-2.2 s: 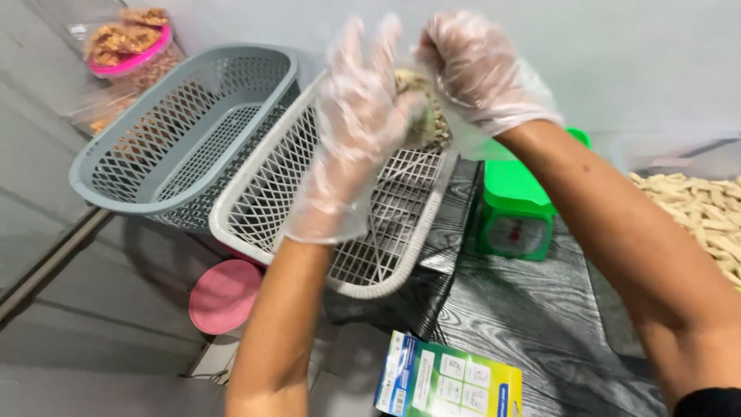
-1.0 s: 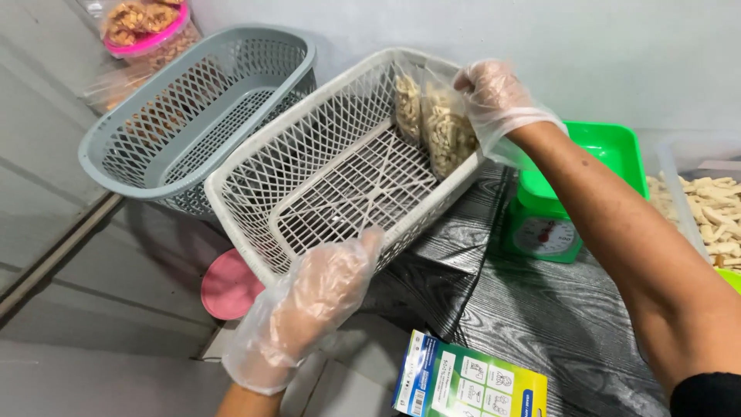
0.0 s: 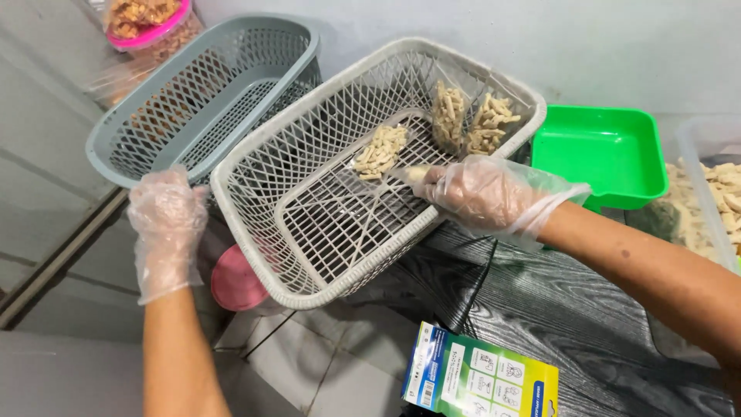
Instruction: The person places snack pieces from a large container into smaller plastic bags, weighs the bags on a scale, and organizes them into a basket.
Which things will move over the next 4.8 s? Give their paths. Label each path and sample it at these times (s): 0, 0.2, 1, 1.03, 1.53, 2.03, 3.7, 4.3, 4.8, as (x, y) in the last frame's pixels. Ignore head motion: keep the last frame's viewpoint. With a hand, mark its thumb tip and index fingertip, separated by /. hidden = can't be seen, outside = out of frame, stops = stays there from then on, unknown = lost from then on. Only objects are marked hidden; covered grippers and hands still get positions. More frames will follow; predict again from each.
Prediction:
white plastic basket: (370, 174) (373, 167) (371, 161) (373, 160) (366, 174) (375, 178) (392, 163) (411, 136) (426, 127)
blue-gray oval basket: (208, 107) (198, 109) (193, 105) (194, 104) (190, 105) (175, 119) (172, 125) (187, 116) (184, 118)
left hand: (207, 192)/(185, 165) (205, 183)/(188, 161) (159, 175)/(158, 182) (158, 175)/(158, 181) (133, 141)/(114, 140) (110, 153)/(95, 148) (172, 186)/(181, 180) (193, 168)/(200, 167) (194, 188)/(195, 175)
right hand: (430, 215)/(429, 189) (421, 201)/(431, 190) (433, 186)/(418, 190) (430, 185)/(421, 196) (405, 223)/(411, 232) (404, 234)/(402, 235) (384, 241)/(372, 217) (344, 194)/(340, 205) (400, 191)/(395, 214)

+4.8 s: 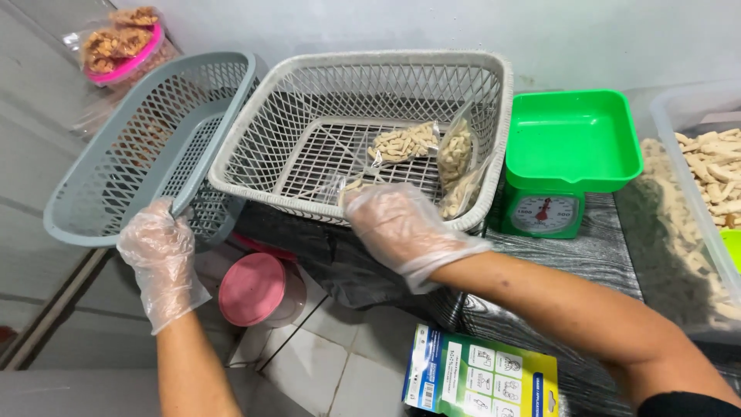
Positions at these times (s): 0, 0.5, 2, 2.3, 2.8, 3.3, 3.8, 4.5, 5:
white plastic basket: (368, 147) (375, 142) (370, 152) (369, 155) (363, 170) (368, 174) (353, 205) (374, 210) (377, 212)
blue-gray oval basket: (156, 153) (159, 152) (161, 148) (163, 149) (164, 148) (167, 142) (172, 148) stops
left hand: (176, 219)/(176, 207) (174, 217)/(174, 206) (160, 228)/(170, 211) (174, 223)/(167, 205) (187, 214)/(165, 199) (184, 202)/(183, 174) (233, 195)/(214, 195) (260, 255)/(241, 258) (278, 206)/(246, 213)
right hand: (373, 203)/(372, 226) (372, 205)/(400, 231) (443, 201)/(417, 196) (441, 177)/(419, 176) (443, 168)/(435, 174) (380, 231)/(383, 239) (409, 223)/(396, 228) (491, 147)/(494, 159) (489, 137)/(483, 160)

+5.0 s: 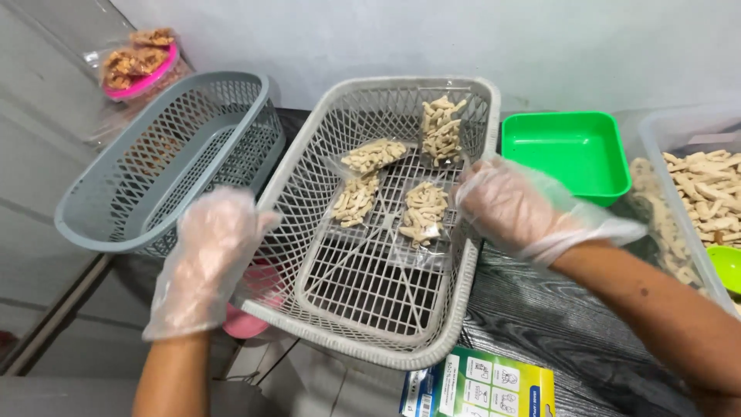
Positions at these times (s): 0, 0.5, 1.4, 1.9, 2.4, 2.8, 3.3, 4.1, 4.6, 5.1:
small bag of snack sticks: (424, 214) (424, 214) (424, 214) (424, 214) (424, 214) (424, 214) (424, 214) (424, 214) (424, 214) (435, 191)
small bag of snack sticks: (354, 199) (354, 199) (362, 192) (366, 188) (379, 186) (385, 178) (393, 168) (396, 140) (402, 144) (395, 145)
small bag of snack sticks: (372, 156) (379, 149) (414, 114) (401, 103) stops
small bag of snack sticks: (441, 127) (439, 130) (444, 125) (445, 121) (445, 108) (445, 108) (445, 108) (445, 108) hidden hidden
left hand: (278, 219)/(248, 224) (357, 159)/(350, 174) (401, 121)/(428, 87) (375, 208)/(373, 146) (373, 227)/(376, 164) (387, 202)/(377, 168) (393, 160)/(386, 157) (385, 123)/(382, 121) (399, 148)/(381, 124) (448, 230)/(423, 182)
right hand: (480, 157)/(475, 178) (459, 97)/(445, 85) (473, 81)/(470, 86) (453, 82)/(450, 85) (425, 144)/(427, 155) (424, 181)/(426, 167) (389, 197)/(398, 172) (410, 143)/(412, 141) (415, 121)/(421, 91) (406, 129)/(414, 85)

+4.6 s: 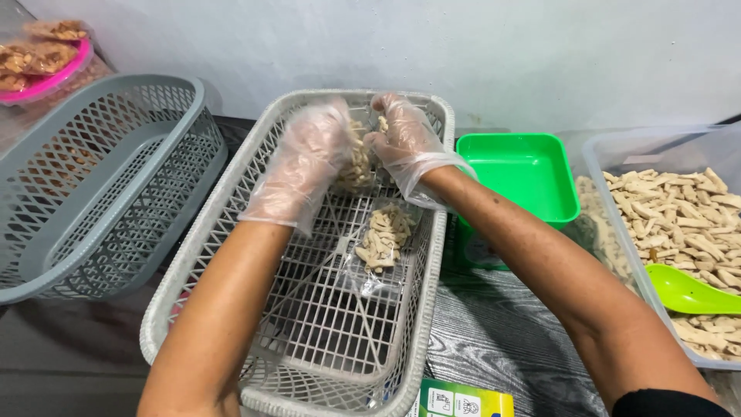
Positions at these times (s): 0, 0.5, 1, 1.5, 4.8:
white plastic basket: (315, 257) (315, 257) (315, 257) (315, 257) (309, 236)
small bag of snack sticks: (384, 239) (391, 233) (386, 229) (395, 175) (400, 163)
small bag of snack sticks: (355, 166) (347, 166) (345, 163) (345, 154) (345, 154)
left hand: (352, 168)/(333, 141) (408, 264)/(379, 207) (379, 225)/(370, 181) (400, 180)/(402, 156) (383, 380)/(355, 351)
right hand: (369, 141)/(374, 108) (360, 148)/(367, 102) (360, 159)/(357, 127) (374, 131)/(364, 114) (444, 346)/(425, 305)

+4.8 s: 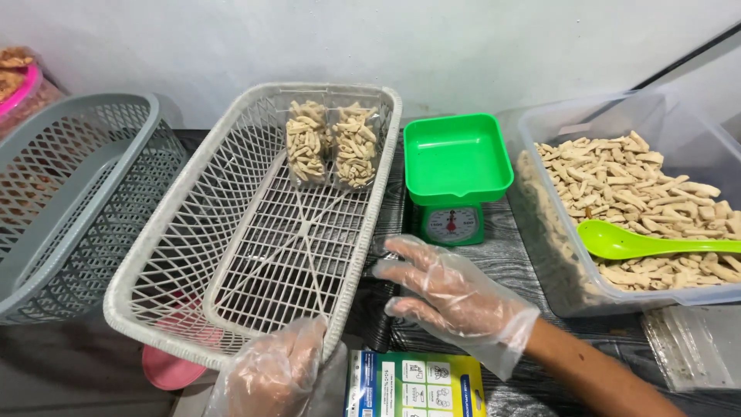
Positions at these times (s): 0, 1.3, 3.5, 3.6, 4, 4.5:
white plastic basket: (269, 226) (284, 207) stops
empty clear plastic bag: hidden hidden (560, 319) (542, 295) (521, 282) (565, 270)
lime green plastic spoon: (648, 244) (660, 241) (681, 238) stops
left hand: (348, 343)/(322, 323) (582, 317)/(546, 320) (516, 265)/(608, 248) (473, 252)/(586, 207) (481, 291)/(523, 177) (567, 332)/(584, 208)
right hand: (399, 306)/(381, 273) (683, 238)/(692, 217) (621, 379)/(614, 360) (598, 379)/(581, 352) (584, 373)/(556, 323) (594, 320)/(573, 276)

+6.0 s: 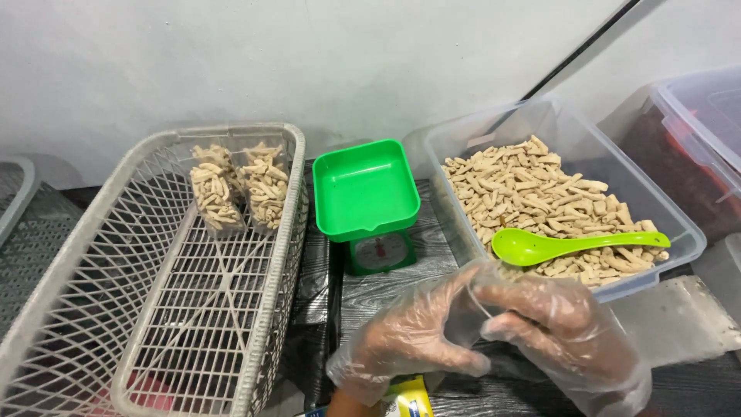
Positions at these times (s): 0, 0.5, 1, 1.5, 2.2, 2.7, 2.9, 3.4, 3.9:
empty clear plastic bag: (477, 307) (461, 291) (477, 292) (481, 294) (477, 294) (476, 293) (475, 293) (458, 283) (435, 272)
lime green plastic spoon: (571, 244) (571, 244) (566, 246) (562, 253) (558, 264) (556, 260) (571, 249) (537, 225) (512, 221)
left hand: (487, 365)/(505, 262) (494, 309)/(478, 270) (509, 314)/(502, 254) (507, 320)/(487, 246) (498, 321)/(484, 247) (495, 323)/(479, 248) (495, 322)/(482, 249) (481, 309)/(465, 235) (457, 292)/(432, 225)
right hand: (496, 334)/(480, 299) (500, 298)/(501, 255) (591, 228)/(599, 228) (581, 230)/(606, 238) (591, 280)/(593, 241) (584, 274)/(601, 241) (590, 252)/(623, 227) (546, 227)/(528, 225) (533, 235)/(521, 227)

